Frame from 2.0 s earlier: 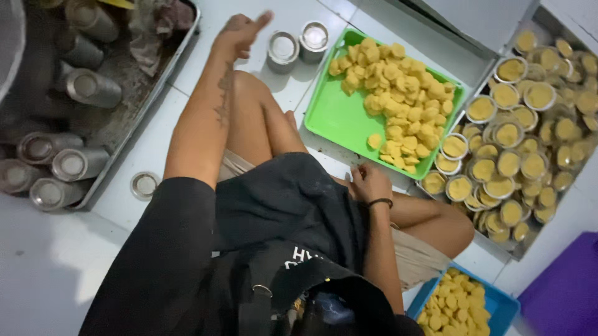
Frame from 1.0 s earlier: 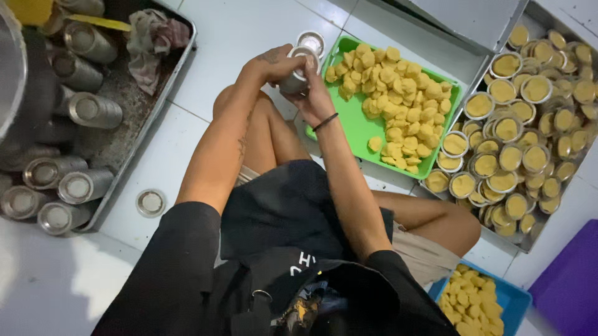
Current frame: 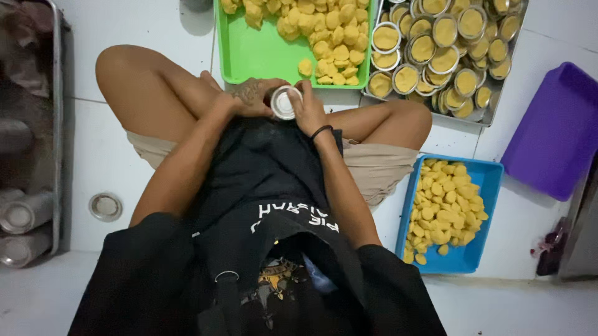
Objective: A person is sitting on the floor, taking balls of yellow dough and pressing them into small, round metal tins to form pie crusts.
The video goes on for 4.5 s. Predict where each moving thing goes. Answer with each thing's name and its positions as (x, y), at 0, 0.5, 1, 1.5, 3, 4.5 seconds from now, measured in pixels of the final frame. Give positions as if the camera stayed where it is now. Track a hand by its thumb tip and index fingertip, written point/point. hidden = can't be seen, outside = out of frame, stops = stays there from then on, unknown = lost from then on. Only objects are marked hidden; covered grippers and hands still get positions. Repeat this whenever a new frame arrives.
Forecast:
stack of metal tins: (284, 102) (301, 106) stops
yellow dough piece: hidden hidden hidden hidden (308, 100) (291, 78)
left hand: (278, 114)/(292, 84) (293, 64)/(292, 60) (316, 69)/(316, 65) (301, 99)/(298, 96) (309, 107)/(306, 96) (290, 76)/(286, 74)
right hand: (289, 91)/(295, 88) (317, 103)/(320, 101) (327, 97)/(323, 93) (329, 99)/(325, 95) (317, 94)/(308, 121) (285, 113)/(308, 82)

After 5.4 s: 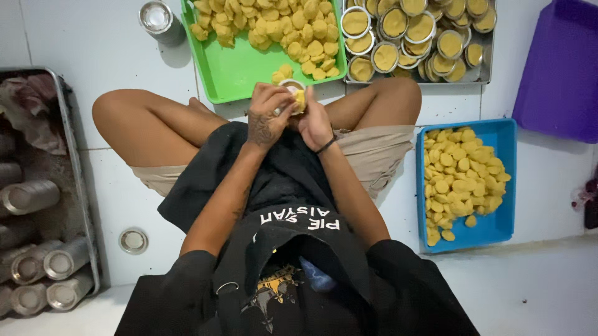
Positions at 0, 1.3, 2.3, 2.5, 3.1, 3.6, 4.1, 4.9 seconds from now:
small round metal tin: (292, 97) (312, 98) hidden hidden hidden hidden hidden hidden
small round metal tin: hidden (284, 108) (284, 108) (284, 108) (291, 106) (278, 99) (278, 101) (298, 94)
yellow dough piece: (298, 98) (312, 98) hidden hidden hidden hidden hidden hidden
yellow dough piece: (278, 77) (282, 80) (287, 109) (287, 106) (290, 105) (280, 99) (280, 101) (296, 95)
left hand: (298, 101)/(293, 98) (280, 75)/(281, 60) (285, 111)/(281, 107) (286, 107)/(280, 102) (296, 100)/(290, 95) (277, 90)/(279, 86) (278, 91)/(281, 90) (284, 94)/(295, 107)
right hand: (307, 83)/(288, 95) (311, 95)/(311, 101) (306, 96)/(306, 103) (301, 99)/(308, 115) (301, 95)/(292, 107) (289, 108)/(284, 108) (287, 111)/(282, 108) (290, 101)/(288, 85)

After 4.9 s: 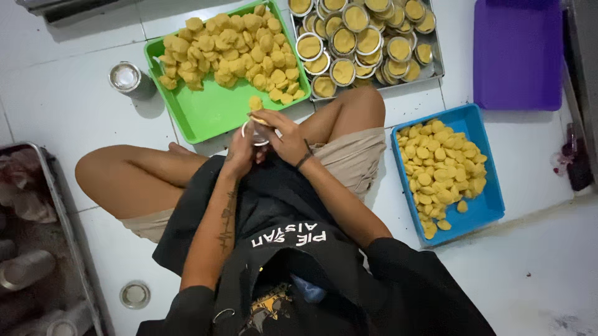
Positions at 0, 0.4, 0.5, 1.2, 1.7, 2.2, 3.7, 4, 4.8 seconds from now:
small round metal tin: (261, 119) (333, 23) outside hidden hidden hidden hidden hidden hidden
small round metal tin: (255, 132) (253, 129) (253, 128) (278, 101) (274, 106) (264, 104) hidden hidden hidden
small round metal tin: hidden hidden hidden (254, 135) (254, 135) (254, 135) (254, 135) (251, 134) (273, 114)
yellow dough piece: (260, 119) (333, 23) outside hidden hidden hidden hidden hidden hidden
yellow dough piece: hidden hidden hidden hidden (231, 84) (242, 94) hidden hidden hidden
left hand: (251, 120)/(265, 130) (255, 123)/(255, 131) (256, 120)/(257, 132) (232, 78)/(215, 68) (234, 89)/(229, 88) (251, 100)/(239, 89) (232, 106)/(232, 105) (244, 96)/(236, 82) (261, 109)/(254, 103)
right hand: (256, 126)/(250, 112) (331, 43)/(330, 12) (338, 30)/(345, 1) (277, 109)/(280, 104) (274, 110)/(274, 105) (270, 104)/(267, 102) (311, 50)/(308, 64) (244, 150)/(252, 116) (277, 100)/(275, 99)

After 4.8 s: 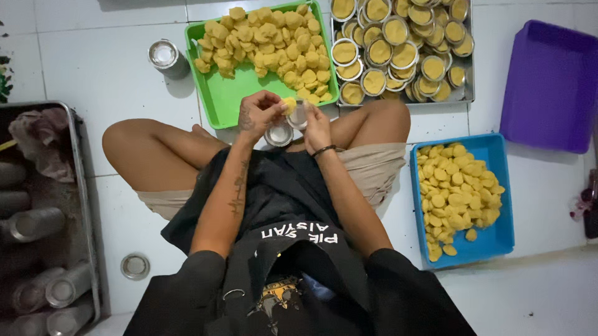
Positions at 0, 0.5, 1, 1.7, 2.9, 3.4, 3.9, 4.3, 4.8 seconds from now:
small round metal tin: (297, 115) (298, 113) (309, 111) hidden hidden hidden hidden hidden hidden
small round metal tin: (278, 133) (278, 133) (278, 133) (275, 134) (276, 132) (277, 131) (276, 132) (293, 124) (290, 115)
yellow dough piece: (289, 105) (296, 115) (309, 110) hidden hidden hidden hidden hidden hidden
yellow dough piece: (283, 103) (283, 103) (283, 103) (261, 96) (264, 107) (263, 107) (264, 107) (262, 102) (287, 114)
left hand: (289, 107)/(283, 101) (284, 110)/(285, 98) (274, 95)/(273, 92) (256, 95)/(256, 93) (263, 106)/(260, 106) (264, 107)/(260, 106) (264, 108)/(261, 106) (261, 103)/(257, 101) (293, 125)/(278, 104)
right hand: (304, 101)/(302, 100) (301, 104)/(300, 107) (308, 110)/(307, 113) (270, 149)/(274, 120) (270, 148)/(278, 113) (268, 145)/(281, 115) (263, 148)/(278, 118) (276, 129)/(297, 115) (294, 109)/(293, 112)

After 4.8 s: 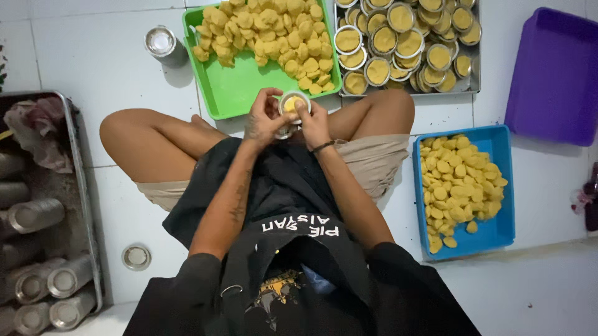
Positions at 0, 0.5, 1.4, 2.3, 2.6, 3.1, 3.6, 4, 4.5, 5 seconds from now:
small round metal tin: (280, 126) (280, 126) (283, 125) (349, 99) (338, 93) (316, 90) (302, 106) (325, 84) hidden hidden
yellow dough piece: (292, 105) (305, 104) hidden hidden hidden hidden hidden hidden hidden hidden
yellow dough piece: hidden hidden hidden hidden hidden (294, 81) (302, 106) (324, 84) hidden hidden
left hand: (297, 116)/(281, 94) (279, 100)/(279, 98) (310, 94)/(318, 73) (291, 81)/(289, 85) (295, 78)/(305, 62) (298, 88)/(291, 71) (303, 106)/(299, 102) (274, 75)/(272, 72) (280, 79)/(276, 66) (274, 72)/(262, 71)
right hand: (297, 100)/(296, 102) (307, 111)/(305, 105) (278, 138)/(289, 110) (355, 93)/(353, 98) (337, 94)/(340, 94) (322, 91)/(317, 89) (305, 97)/(303, 104) (333, 87)/(336, 95) (268, 135)/(279, 109) (272, 142)/(279, 107)

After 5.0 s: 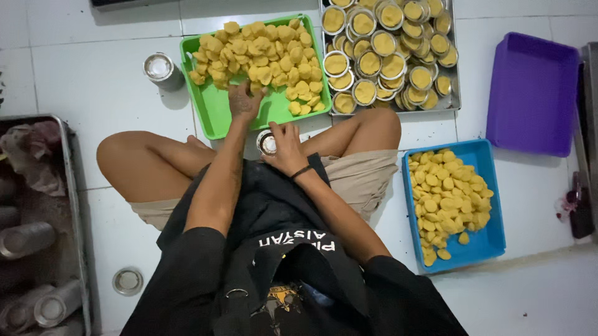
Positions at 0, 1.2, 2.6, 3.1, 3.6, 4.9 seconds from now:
small round metal tin: (268, 143) (270, 143) (284, 121) (282, 125) (270, 120) (330, 61)
yellow dough piece: (255, 88) (253, 122) (282, 121) (282, 125) (270, 121) (330, 61)
left hand: (264, 91)/(252, 90) (262, 124)/(255, 115) (286, 128)/(277, 122) (275, 120)/(276, 121) (266, 118)/(269, 120) (320, 75)/(316, 56)
right hand: (263, 158)/(269, 123) (288, 143)/(277, 122) (284, 117)/(284, 119) (282, 124)/(281, 123) (279, 128)/(273, 127) (319, 116)/(319, 118)

